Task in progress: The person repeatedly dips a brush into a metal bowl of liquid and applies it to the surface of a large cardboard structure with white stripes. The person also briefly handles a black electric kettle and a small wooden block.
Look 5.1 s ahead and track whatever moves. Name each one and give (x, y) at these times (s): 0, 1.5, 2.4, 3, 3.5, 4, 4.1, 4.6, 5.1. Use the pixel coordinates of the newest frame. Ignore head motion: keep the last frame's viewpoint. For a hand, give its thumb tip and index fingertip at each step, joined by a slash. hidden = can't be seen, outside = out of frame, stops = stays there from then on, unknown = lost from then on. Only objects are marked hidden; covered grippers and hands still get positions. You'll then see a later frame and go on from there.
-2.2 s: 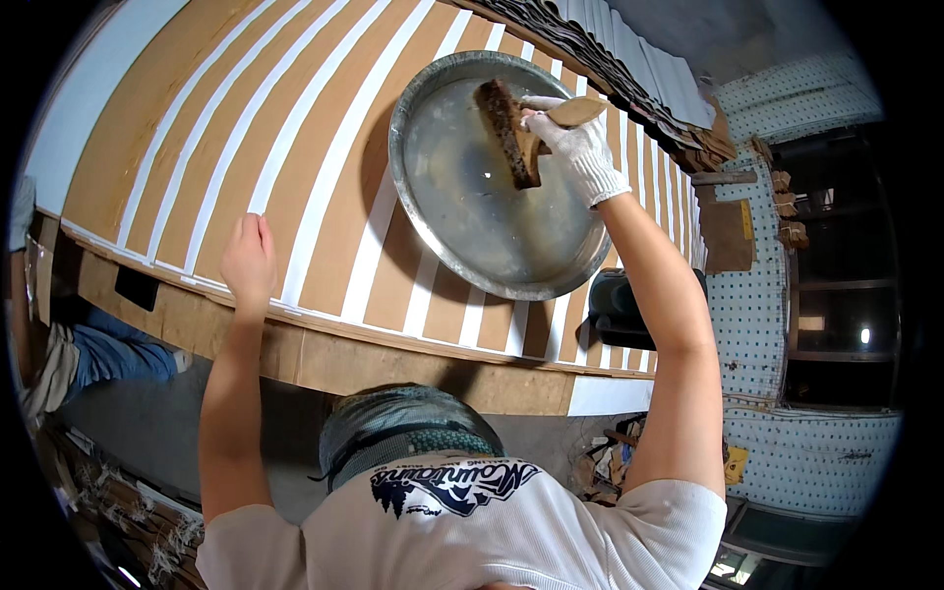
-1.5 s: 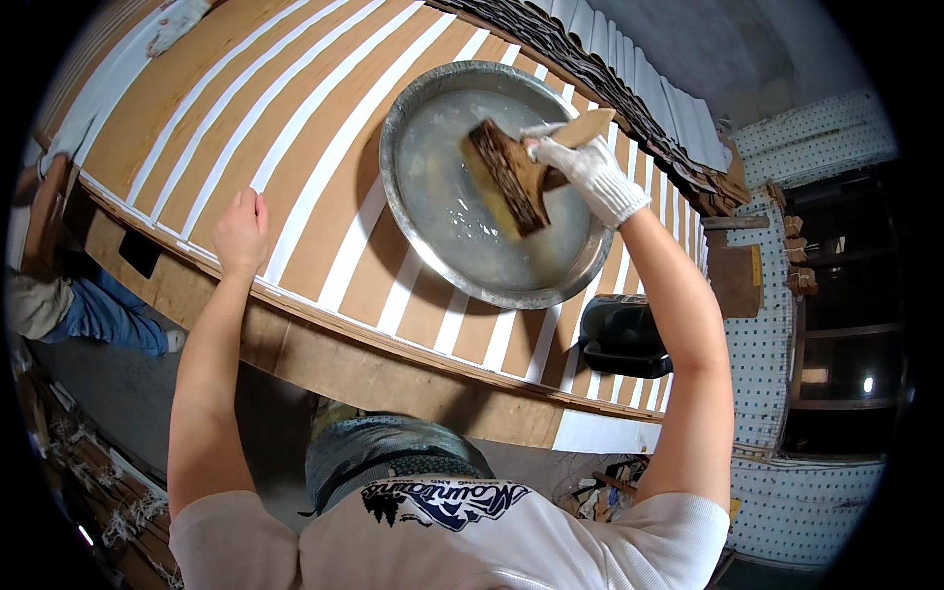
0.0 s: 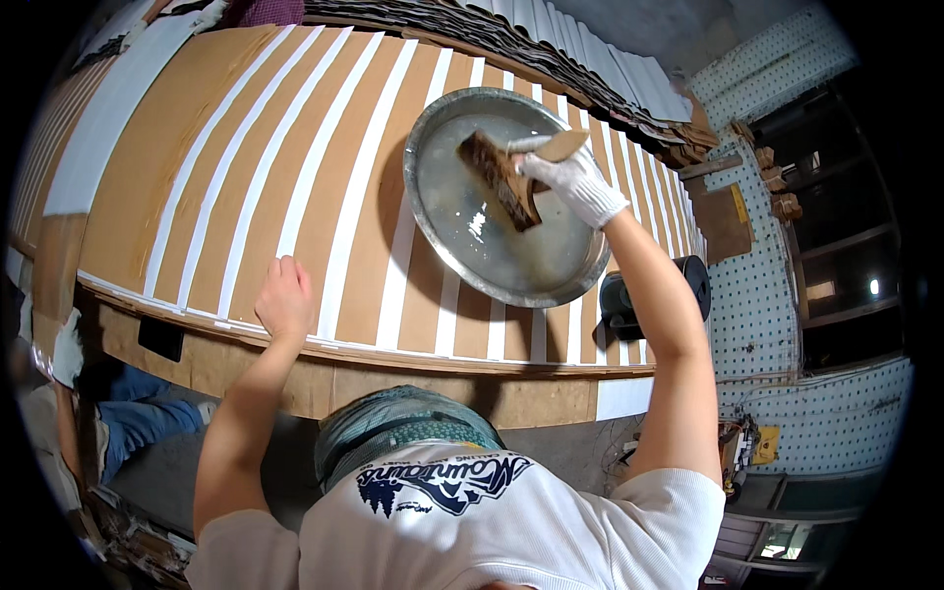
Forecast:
wide wooden brush: (516, 171) (518, 166) (522, 177) (583, 216) (550, 176) (558, 138) (541, 135) (516, 126) (491, 138)
black electric kettle: (649, 298) (649, 298) (649, 298) (649, 298) (649, 288) (649, 308) (663, 312) (668, 295) (656, 288)
left hand: (298, 266)/(291, 272) (294, 269)/(289, 275) (358, 206)/(346, 194) (603, 182)/(596, 175) (573, 128)/(566, 124) (568, 93)/(560, 85) (541, 79)/(535, 73) (526, 65)/(518, 61) (494, 73)/(487, 68)
right hand: (521, 164)/(519, 157) (523, 158)/(518, 150) (524, 188)/(537, 171) (620, 290)/(655, 268) (642, 312)/(647, 318) (659, 340)/(663, 335) (680, 353)/(691, 343) (728, 337)/(728, 330) (721, 304)/(713, 294)

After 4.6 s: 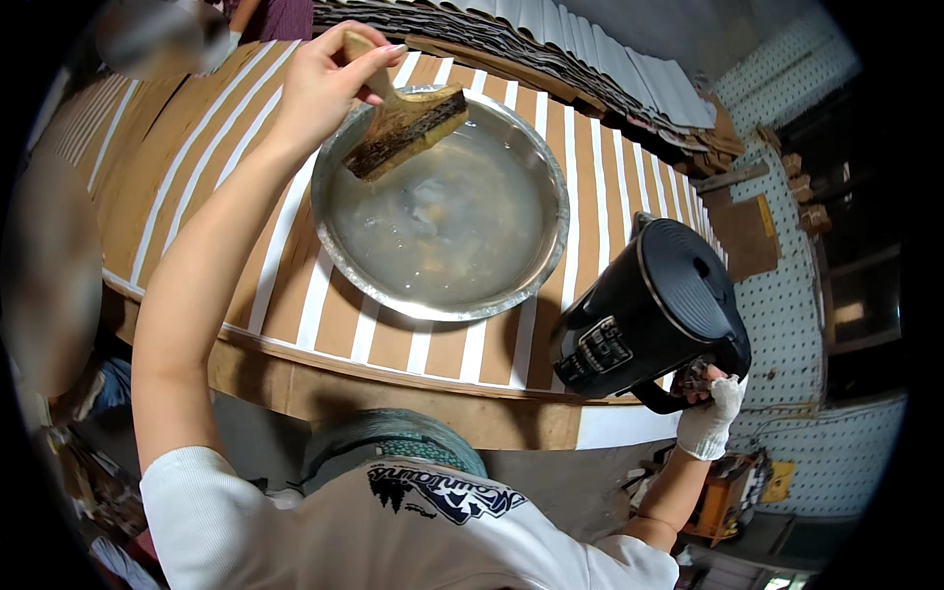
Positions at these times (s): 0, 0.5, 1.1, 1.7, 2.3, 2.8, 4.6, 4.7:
wide wooden brush: (395, 117) (374, 134) (380, 136) (416, 142) (489, 146) hidden (437, 202) (449, 206)
black electric kettle: (649, 314) (620, 304) (634, 282) (658, 314) (641, 324) stops
left hand: (391, 49)/(391, 47) (364, 66)/(366, 63) (365, 68)/(367, 65) (411, 67)/(413, 65) (451, 115)/(447, 102) (474, 222)/(457, 180) (240, 246)/(230, 239) (240, 246)/(230, 239)
right hand: (714, 372)/(716, 362) (695, 329)/(686, 315) (713, 317)/(706, 317) (689, 364)/(685, 363) (653, 366)/(695, 374) (453, 192)/(472, 153) (455, 180)/(461, 179) (467, 186)/(473, 187)

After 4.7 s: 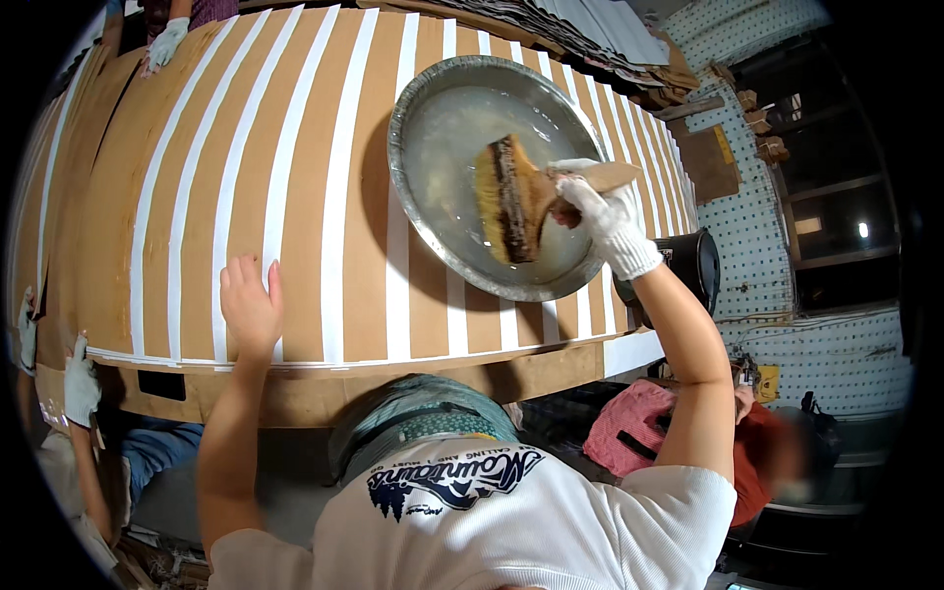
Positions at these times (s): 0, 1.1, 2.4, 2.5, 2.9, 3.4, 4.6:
wide wooden brush: (537, 192) (572, 155) (570, 171) (559, 169) (520, 173) (572, 114) (521, 185)
right hand: (561, 175)/(554, 171) (586, 149)/(582, 146) (579, 153)/(580, 160) (569, 151)/(568, 157) (531, 156)/(525, 158) (601, 108)/(593, 94) (549, 167)/(539, 165)

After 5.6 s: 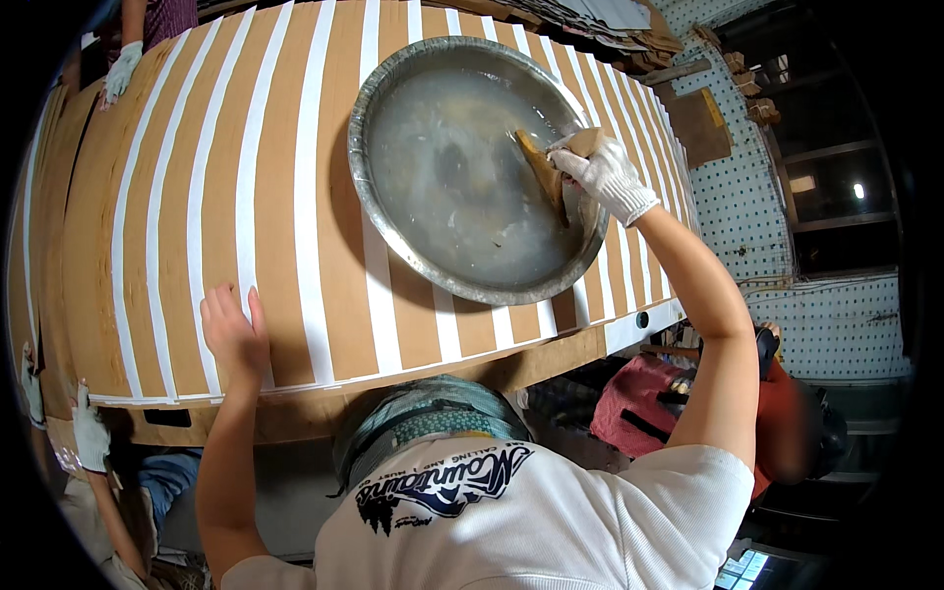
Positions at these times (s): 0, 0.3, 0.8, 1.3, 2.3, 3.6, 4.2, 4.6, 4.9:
wide wooden brush: (549, 170) (541, 183) (531, 111) (471, 112) (533, 220) (522, 114) (573, 96) (466, 94) (473, 133)
right hand: (556, 153)/(564, 154) (555, 156)/(558, 171) (572, 94)/(559, 91) (494, 120)/(483, 105) (586, 222)/(562, 196) (532, 115)/(531, 93) (613, 108)/(601, 75) (494, 101)/(476, 82) (495, 137)/(489, 124)

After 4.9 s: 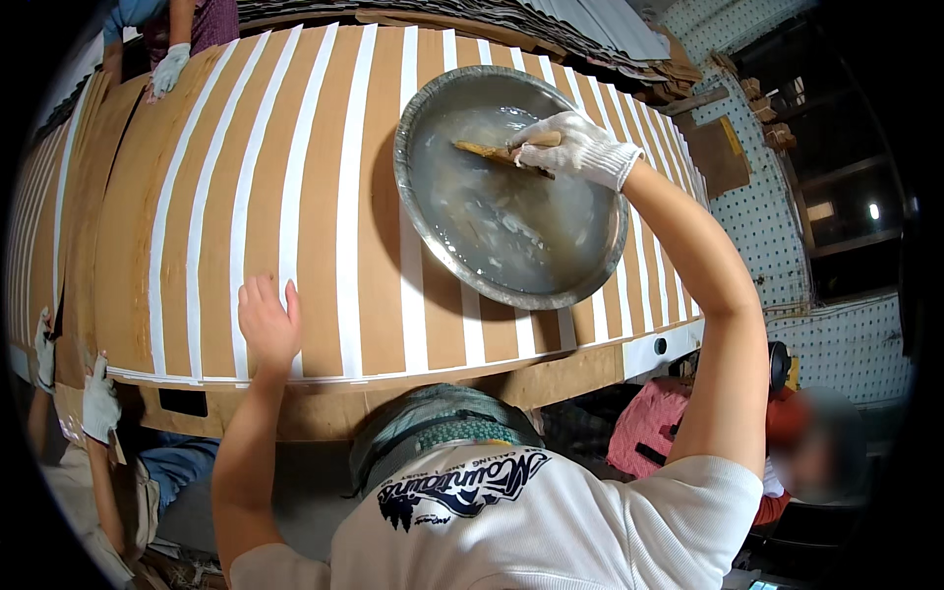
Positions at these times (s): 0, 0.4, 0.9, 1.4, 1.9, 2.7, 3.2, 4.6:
wide wooden brush: (506, 153) (539, 188) (571, 127) (549, 182) (551, 171) (579, 200) (593, 181) (589, 125)
right hand: (526, 157)/(520, 146) (563, 174)/(552, 167) (588, 118)/(586, 115) (569, 158)/(567, 171) (607, 157)/(591, 164) (607, 190)/(600, 190) (658, 189)/(639, 189) (622, 139)/(615, 121)

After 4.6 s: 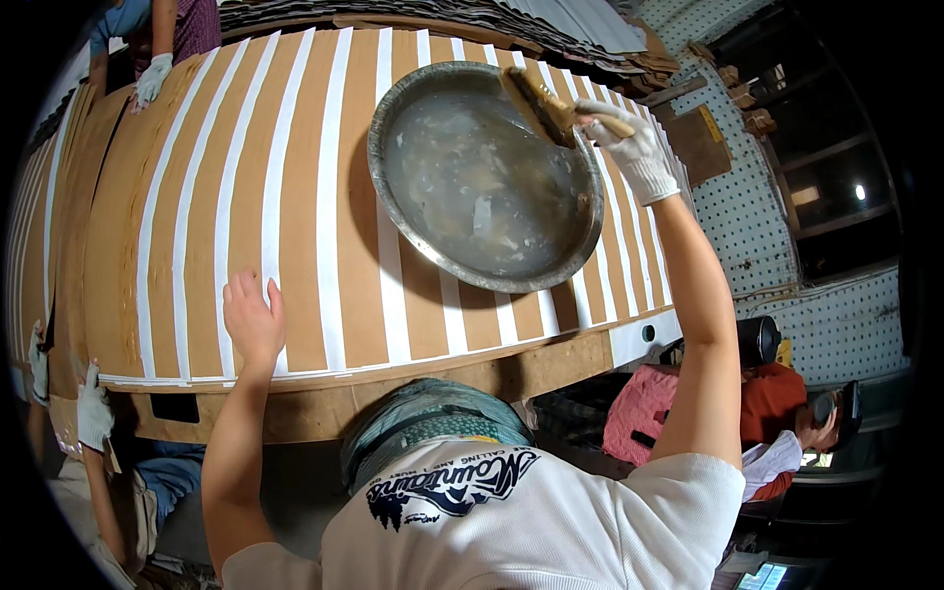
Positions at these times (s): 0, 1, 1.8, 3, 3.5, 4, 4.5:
wide wooden brush: (555, 112) (562, 161) (529, 138) (506, 228) (520, 222) (562, 168) (559, 150)
right hand: (588, 122)/(580, 107) (596, 180)/(589, 170) (546, 148)/(542, 141) (494, 287)/(504, 250) (520, 287)/(528, 249) (588, 218)/(602, 186) (567, 163)/(571, 150)

